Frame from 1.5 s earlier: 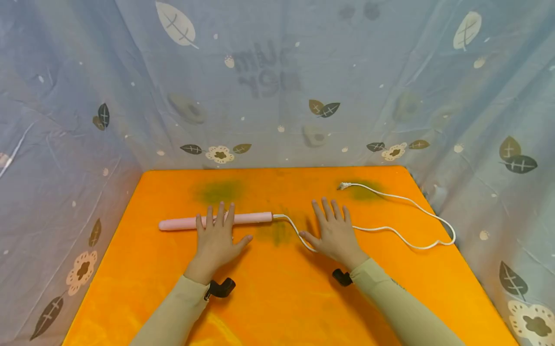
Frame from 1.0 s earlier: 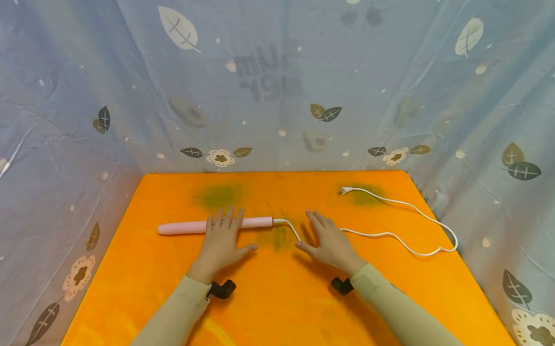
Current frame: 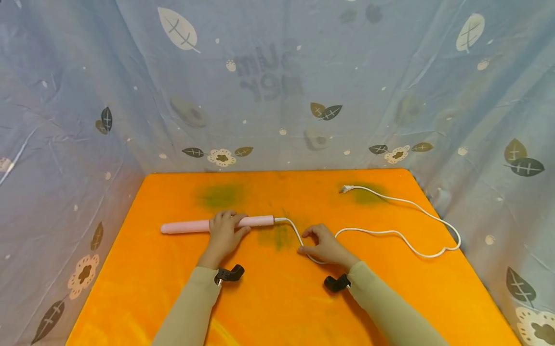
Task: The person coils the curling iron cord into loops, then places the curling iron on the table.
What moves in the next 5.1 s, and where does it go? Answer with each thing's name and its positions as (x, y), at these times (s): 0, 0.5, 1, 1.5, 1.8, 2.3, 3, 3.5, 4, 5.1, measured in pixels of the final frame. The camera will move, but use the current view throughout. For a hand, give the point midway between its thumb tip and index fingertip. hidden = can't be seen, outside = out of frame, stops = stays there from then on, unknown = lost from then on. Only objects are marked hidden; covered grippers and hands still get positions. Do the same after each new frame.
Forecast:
pink curling iron with white cord: (219, 225) (218, 225) (219, 225) (226, 221) (229, 220) (239, 232) (237, 234) (237, 224) (236, 225) (237, 233)
left hand: (249, 223) (249, 223) (247, 222) (252, 215) (254, 213) (267, 231) (262, 234) (262, 220) (264, 221) (265, 233)
right hand: (302, 246) (302, 249) (302, 248) (305, 238) (300, 240) (288, 245) (295, 215) (291, 230) (293, 241) (291, 223)

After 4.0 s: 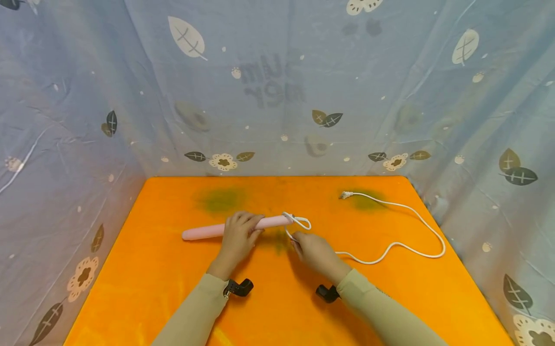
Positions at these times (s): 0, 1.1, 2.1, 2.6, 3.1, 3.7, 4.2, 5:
left hand: (265, 224) (266, 237) (261, 234) (261, 229) (262, 227) (264, 231) (264, 235) (265, 239)
right hand: (294, 245) (293, 227) (294, 221) (291, 233) (288, 248) (288, 251) (287, 250) (288, 229)

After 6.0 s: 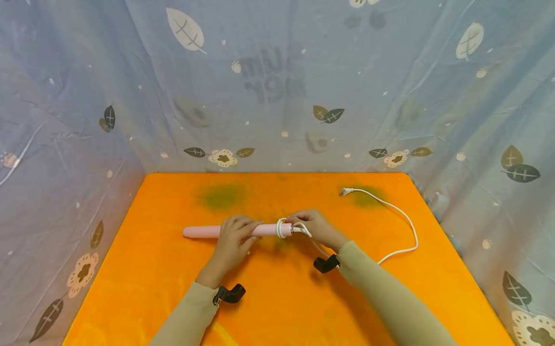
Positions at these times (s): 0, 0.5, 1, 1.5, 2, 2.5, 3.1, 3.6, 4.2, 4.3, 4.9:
pink curling iron with white cord: (238, 231) (235, 224) (231, 221) (233, 227) (236, 236) (242, 243) (243, 239) (241, 231) (239, 226) stops
left hand: (263, 232) (259, 222) (255, 215) (260, 224) (266, 238) (271, 248) (268, 242) (264, 232) (262, 225) stops
right hand: (288, 224) (282, 242) (286, 253) (284, 246) (284, 243) (294, 225) (296, 219) (295, 227) (286, 251) (286, 253) (284, 256)

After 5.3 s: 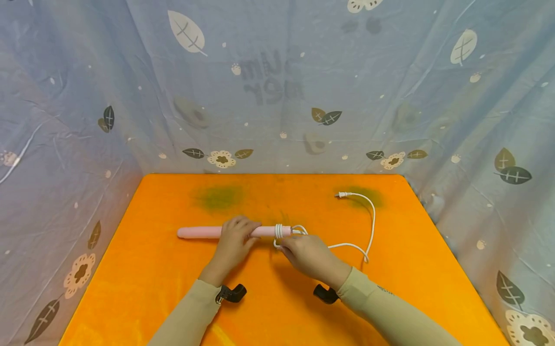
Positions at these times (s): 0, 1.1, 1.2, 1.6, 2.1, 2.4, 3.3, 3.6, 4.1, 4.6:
pink curling iron with white cord: (236, 232) (240, 250) (241, 250) (244, 245) (245, 241) (249, 244) (240, 231) (238, 228) (238, 231) (233, 231)
left hand: (262, 233) (265, 258) (266, 257) (267, 249) (269, 247) (272, 248) (261, 231) (261, 226) (263, 229) (259, 230)
right hand: (282, 252) (287, 241) (287, 241) (285, 237) (286, 230) (285, 228) (284, 244) (281, 253) (285, 254) (290, 255)

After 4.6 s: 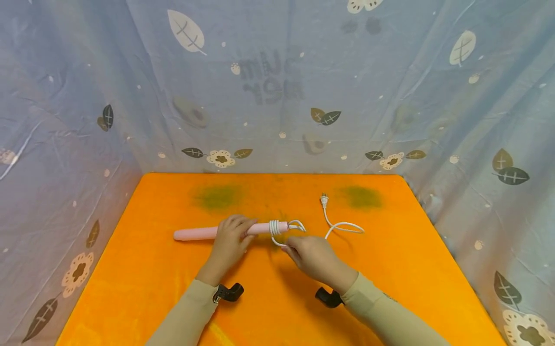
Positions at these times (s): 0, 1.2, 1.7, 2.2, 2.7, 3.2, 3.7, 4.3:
pink curling iron with white cord: (232, 231) (239, 248) (240, 247) (239, 241) (239, 236) (237, 230) (237, 229) (238, 242)
left hand: (258, 230) (265, 253) (263, 252) (261, 243) (260, 237) (258, 230) (260, 228) (265, 244)
right hand: (289, 255) (288, 221) (289, 220) (290, 230) (284, 248) (279, 262) (279, 259) (282, 255)

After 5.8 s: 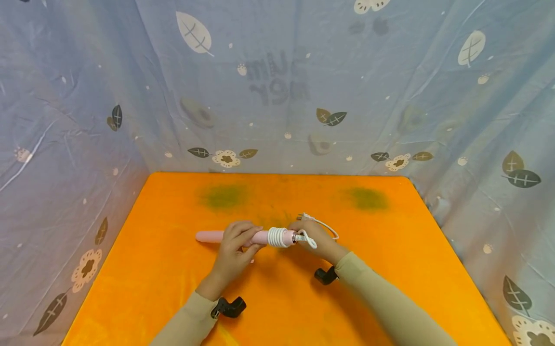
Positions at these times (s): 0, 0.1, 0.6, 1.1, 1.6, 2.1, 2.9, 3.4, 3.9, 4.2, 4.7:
pink curling iron with white cord: (247, 236) (246, 236) (244, 228) (241, 229) (240, 235) (242, 244) (247, 255) (250, 252) (247, 237) (246, 235) (244, 233)
left hand: (264, 239) (265, 237) (263, 227) (263, 226) (265, 233) (270, 247) (272, 262) (274, 258) (268, 237) (266, 234) (266, 231)
right hand: (293, 239) (294, 243) (285, 251) (281, 259) (279, 254) (284, 247) (294, 232) (293, 234) (288, 243) (280, 250) (280, 259)

